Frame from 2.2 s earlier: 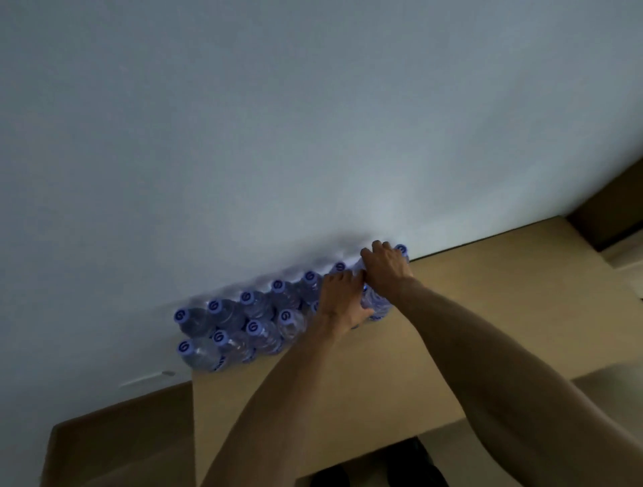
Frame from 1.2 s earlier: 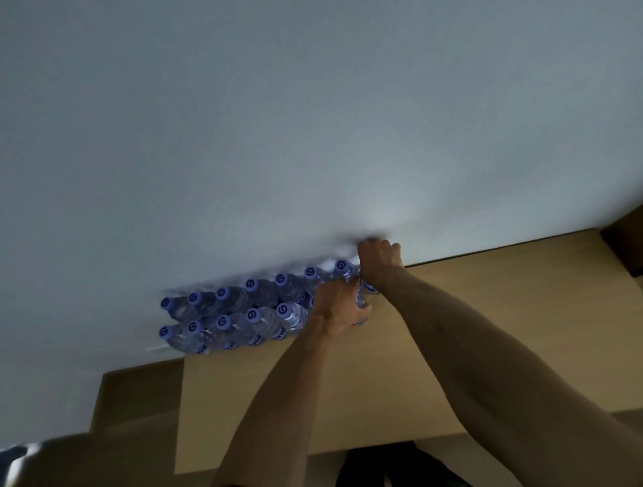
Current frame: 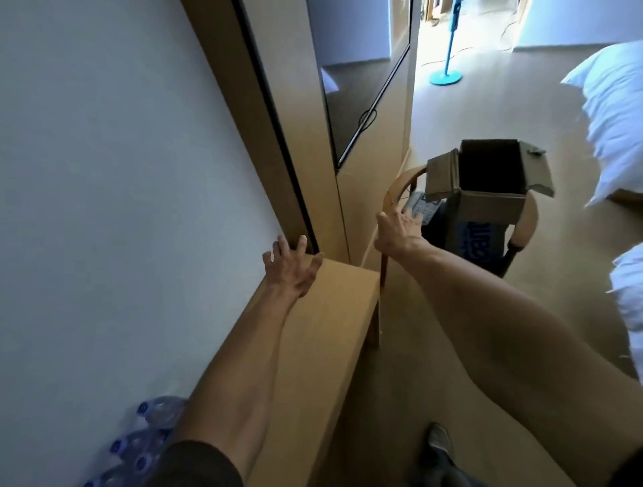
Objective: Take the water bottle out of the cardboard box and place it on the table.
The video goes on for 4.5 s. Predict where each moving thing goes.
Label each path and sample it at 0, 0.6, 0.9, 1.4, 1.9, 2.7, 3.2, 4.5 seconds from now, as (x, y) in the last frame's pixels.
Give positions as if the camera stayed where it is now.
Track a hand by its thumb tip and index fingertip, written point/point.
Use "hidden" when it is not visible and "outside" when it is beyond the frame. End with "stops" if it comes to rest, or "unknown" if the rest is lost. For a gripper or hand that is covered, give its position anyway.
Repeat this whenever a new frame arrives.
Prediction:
left hand: (318, 253)/(301, 238) (426, 170)/(414, 158) (431, 156)/(422, 147) (447, 146)/(438, 142) (463, 144)/(455, 139) (465, 157)/(454, 147) (463, 158)/(455, 147) (469, 156)/(457, 144)
right hand: (384, 237)/(385, 220) (483, 171)/(489, 161) (485, 164)/(487, 157) (480, 154)/(483, 151) (480, 164)/(483, 163) (473, 200)/(476, 196) (471, 192)/(473, 189) (465, 173)/(462, 176)

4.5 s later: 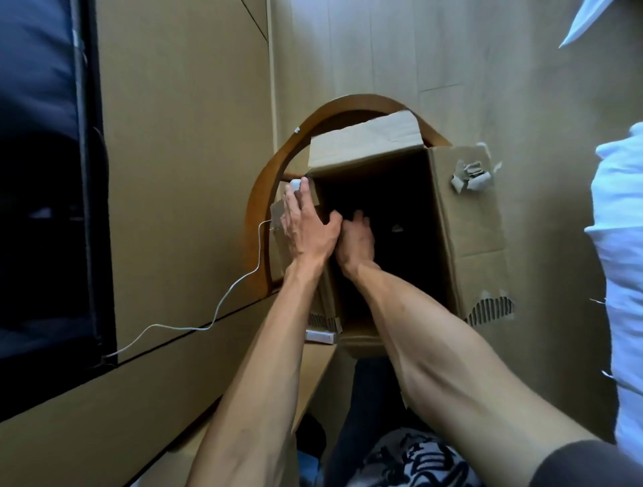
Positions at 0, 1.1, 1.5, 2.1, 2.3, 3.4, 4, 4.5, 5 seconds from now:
clear water bottle with blue cap: hidden (217, 403) outside outside outside outside outside outside outside
left hand: (335, 210)/(302, 178) (222, 434)/(204, 399) outside outside outside outside outside outside outside
right hand: (343, 229)/(342, 223) (158, 445)/(139, 402) unknown

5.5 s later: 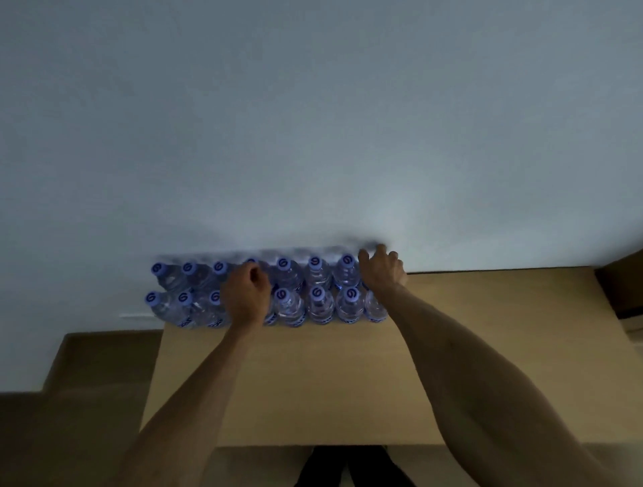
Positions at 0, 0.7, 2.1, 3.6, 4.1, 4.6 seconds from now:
left hand: (255, 271)/(259, 280) (169, 268)/(153, 282) (128, 280)/(149, 284) (158, 277)/(168, 287) unknown
right hand: (364, 253)/(377, 253) (352, 251)/(371, 259) (402, 271)/(386, 284) (390, 272)/(377, 279) unknown

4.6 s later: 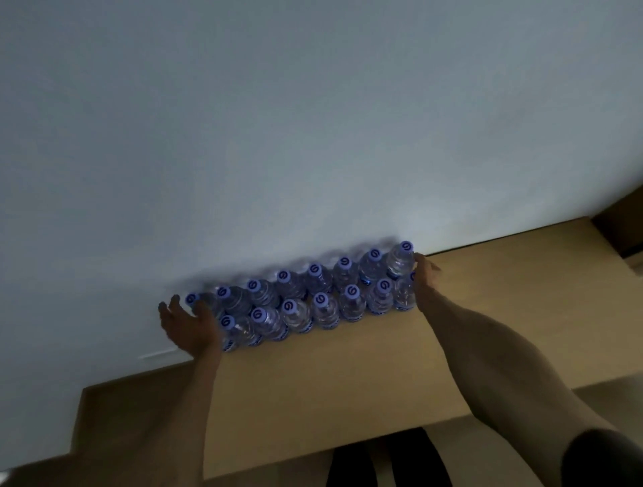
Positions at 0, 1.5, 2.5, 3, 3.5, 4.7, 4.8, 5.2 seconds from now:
left hand: (197, 303)/(178, 299) (314, 324)/(304, 279) (268, 333)/(260, 285) (271, 331)/(244, 282) (259, 333)/(228, 290) (326, 298)/(299, 268) (339, 298)/(313, 261) (373, 310)/(350, 260)
right hand: (416, 255)/(411, 264) (345, 263)/(349, 258) (291, 321)/(273, 281) (278, 300)/(279, 271) (317, 275)/(329, 272) (351, 271)/(357, 255) (358, 272)/(363, 265) (365, 268)/(368, 257)

